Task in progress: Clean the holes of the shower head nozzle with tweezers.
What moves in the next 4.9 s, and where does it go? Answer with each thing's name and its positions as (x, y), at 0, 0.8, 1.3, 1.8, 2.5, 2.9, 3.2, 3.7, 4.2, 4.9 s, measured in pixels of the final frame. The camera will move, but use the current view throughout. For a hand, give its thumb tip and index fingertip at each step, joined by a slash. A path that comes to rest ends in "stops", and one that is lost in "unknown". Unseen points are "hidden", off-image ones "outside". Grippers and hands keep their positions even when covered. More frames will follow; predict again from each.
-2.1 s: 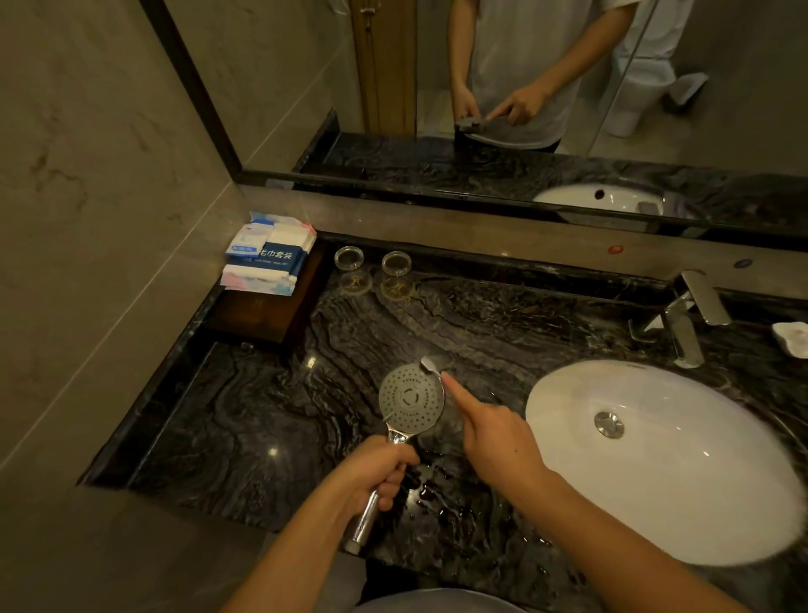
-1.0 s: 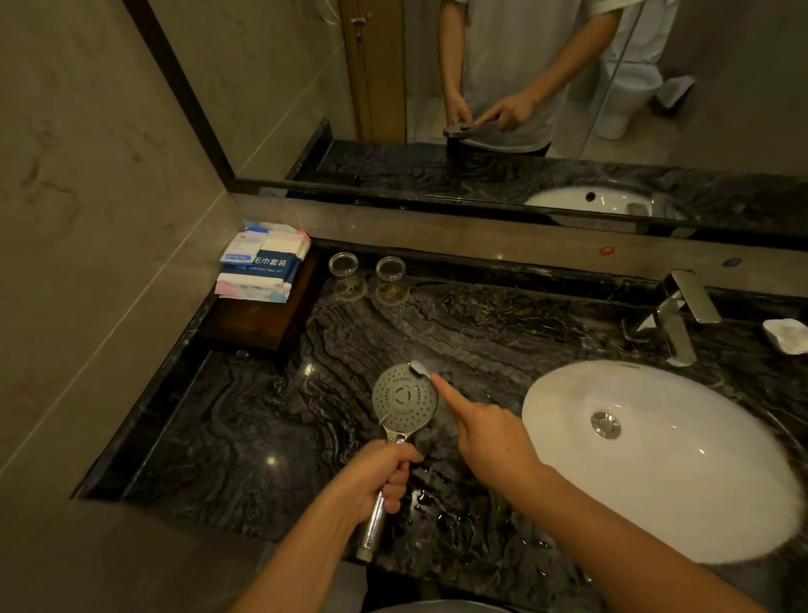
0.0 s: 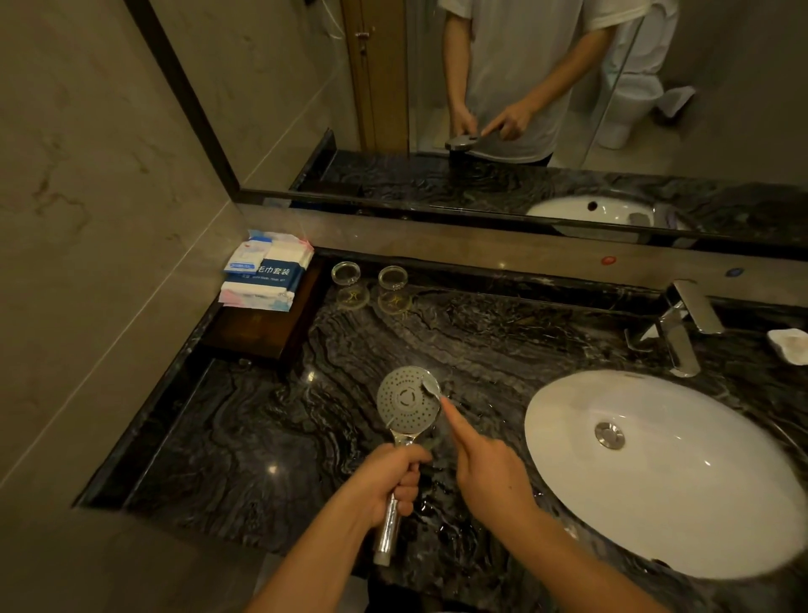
chrome handheld shower head: (408, 413) (411, 411) (400, 404) (393, 405) (395, 409) (393, 405) stops
small gray toothbrush: (441, 398) (445, 382) (439, 385) (436, 406) (422, 393) (426, 402) (425, 390) (427, 394) (432, 390) (423, 395)
left hand: (430, 460)/(413, 465) (432, 459)/(415, 467) (422, 451)/(404, 460) (416, 451)/(399, 459) (421, 455)/(406, 463) (416, 452)/(404, 456) stops
right hand: (457, 439)/(451, 386) (458, 420)/(454, 373) (453, 423)/(447, 375) (448, 449)/(443, 400) (436, 433)/(431, 383) (439, 445)/(433, 396) (436, 432)/(432, 383) (441, 439)/(435, 387) (447, 433)/(443, 381) (442, 438)/(429, 384)

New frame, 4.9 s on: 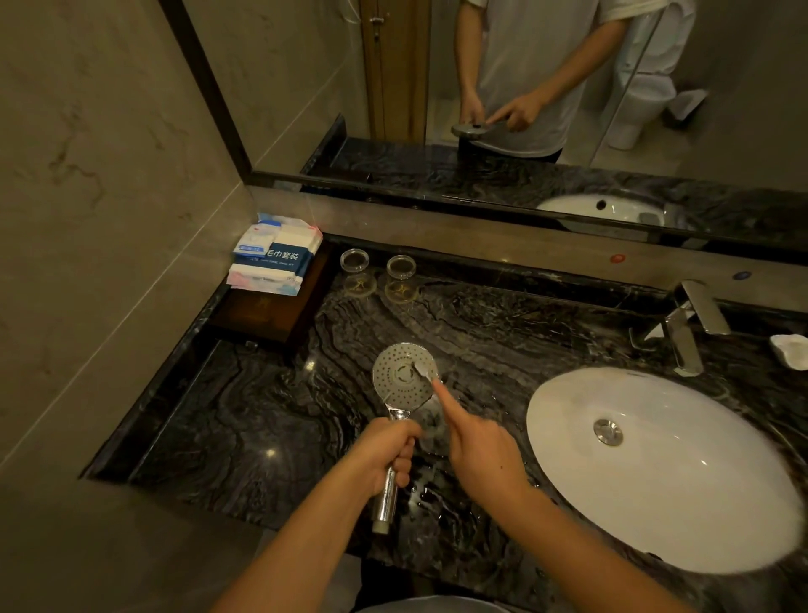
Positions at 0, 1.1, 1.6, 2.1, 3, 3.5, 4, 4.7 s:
small gray toothbrush: (432, 382) (419, 391) (417, 381) (415, 377) (406, 368) (415, 378) (422, 385) (428, 372)
left hand: (421, 436)/(411, 440) (419, 428)/(408, 433) (424, 429)/(412, 434) (425, 427)/(414, 434) (422, 430)/(413, 435) (426, 429)/(414, 431) (423, 425)/(410, 426) (422, 420)/(407, 420)
right hand: (448, 425)/(439, 371) (439, 435)/(431, 382) (437, 425)/(425, 370) (436, 420)/(420, 367) (429, 406)/(411, 356) (440, 421)/(425, 370) (445, 426)/(431, 375) (446, 418)/(434, 366)

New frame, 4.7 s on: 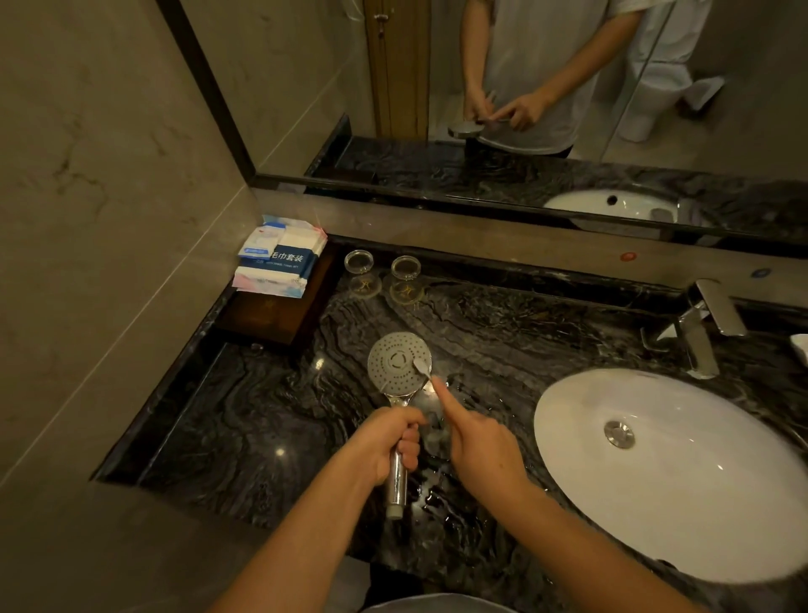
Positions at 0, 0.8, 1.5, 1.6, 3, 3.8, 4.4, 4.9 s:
chrome handheld shower head: (399, 378) (408, 382) (414, 379) (415, 383) (418, 398) (424, 395) (422, 398) (432, 395)
small gray toothbrush: (431, 377) (426, 380) (413, 401) (409, 409) (424, 395) (417, 402) (430, 396) (427, 382)
left hand: (426, 425)/(410, 426) (431, 432)/(418, 426) (422, 436)/(419, 427) (421, 439)/(420, 431) (411, 441)/(405, 444) (410, 454)/(401, 443) (408, 452)/(404, 442) (422, 442)/(421, 437)
right hand: (449, 423)/(437, 371) (456, 420)/(432, 368) (438, 440)/(413, 390) (435, 448)/(413, 401) (453, 411)/(421, 389) (458, 401)/(412, 388) (468, 397)/(426, 380) (454, 397)/(424, 375)

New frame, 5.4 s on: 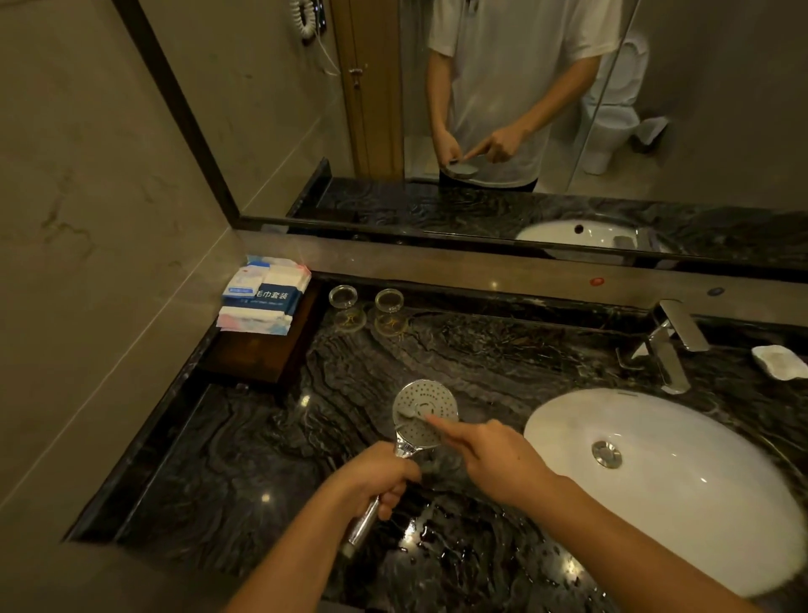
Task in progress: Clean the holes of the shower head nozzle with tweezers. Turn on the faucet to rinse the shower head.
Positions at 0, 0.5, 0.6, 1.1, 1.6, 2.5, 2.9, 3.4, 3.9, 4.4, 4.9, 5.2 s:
chrome handheld shower head: (418, 426) (407, 421) (408, 417) (392, 404) (367, 438) (350, 440) (456, 445) (630, 518) (732, 545) (668, 465) (648, 445) (658, 432)
small gray toothbrush: (420, 417) (427, 407) (432, 394) (424, 398) (449, 448) (430, 447) stops
left hand: (416, 480)/(411, 471) (414, 476)/(407, 468) (415, 471)/(406, 463) (404, 455)/(394, 449) (383, 489)/(371, 488) (365, 488)/(351, 486) (456, 501)/(446, 493) (639, 588)/(628, 579) outside/(745, 609) (700, 522)/(690, 516) (681, 492)/(675, 488) (690, 476)/(682, 473)
right hand: (449, 436)/(420, 406) (449, 429)/(427, 397) (450, 420)/(431, 386) (447, 426)/(425, 390) (447, 462)/(452, 467) (423, 445)/(438, 456) (530, 485)/(550, 467) (742, 581)/(768, 540) outside (768, 478)/(770, 432) (691, 360)/(689, 323) (656, 341)/(647, 310)

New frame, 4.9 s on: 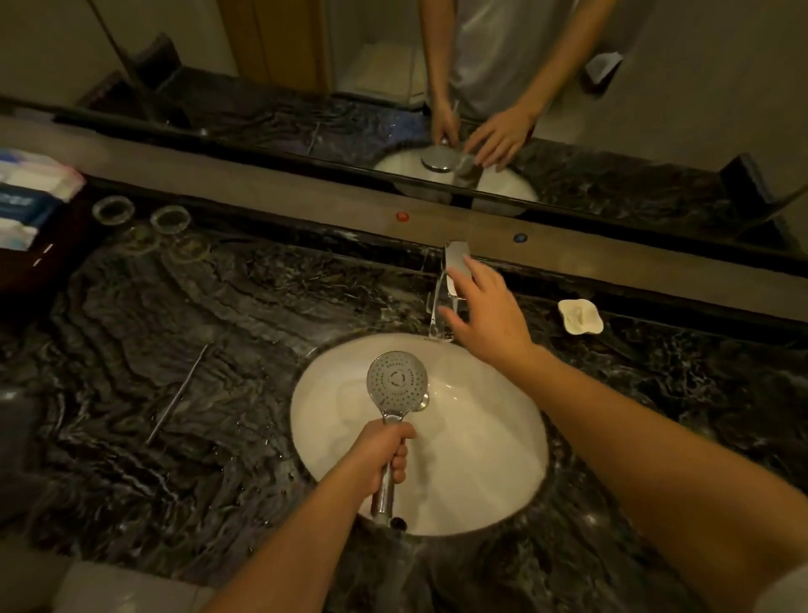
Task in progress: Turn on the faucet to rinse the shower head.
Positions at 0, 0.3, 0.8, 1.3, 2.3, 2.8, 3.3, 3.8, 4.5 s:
chrome handheld shower head: (395, 394) (417, 381) (425, 376) (426, 370) (419, 366) (409, 344) (396, 310) (409, 335) (433, 378)
chrome faucet lever: (457, 263) (458, 261) (451, 259) (451, 252) stops
left hand: (412, 440)/(405, 437) (433, 425)/(423, 422) (443, 415)/(435, 413) (443, 411)/(432, 409) (434, 400)/(426, 400) (436, 374)/(428, 377) (429, 328)/(428, 330) (438, 361)/(434, 366) (450, 419)/(439, 420)
right hand: (442, 308)/(453, 268) (426, 285)/(430, 251) (435, 264)/(436, 248) (441, 257)/(435, 247) (440, 256)/(437, 259) stops

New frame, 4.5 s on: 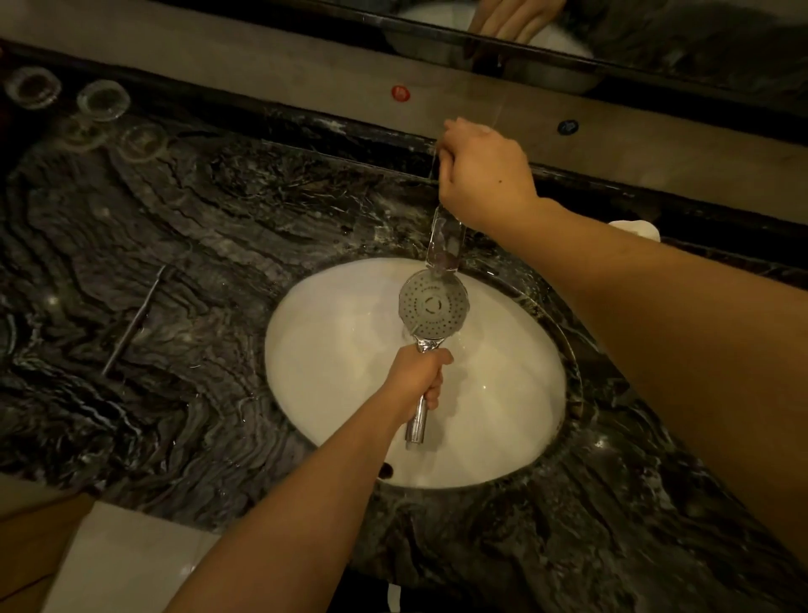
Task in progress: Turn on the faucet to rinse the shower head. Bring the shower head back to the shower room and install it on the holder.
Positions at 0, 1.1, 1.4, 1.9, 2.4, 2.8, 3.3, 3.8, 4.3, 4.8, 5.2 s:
chrome handheld shower head: (432, 316) (368, 325) (329, 323) (248, 427) outside outside hidden hidden hidden hidden hidden
chrome faucet lever: (461, 147) (472, 159) (469, 160) (469, 160) (469, 160) hidden hidden hidden hidden hidden hidden
left hand: (449, 365)/(434, 367) (396, 375)/(379, 380) (359, 376)/(347, 383) (310, 470)/(291, 492) outside outside unknown
right hand: (446, 148)/(444, 152) (436, 216)/(453, 138) (419, 233)/(442, 173) (357, 430)/(352, 375) outside outside outside unknown

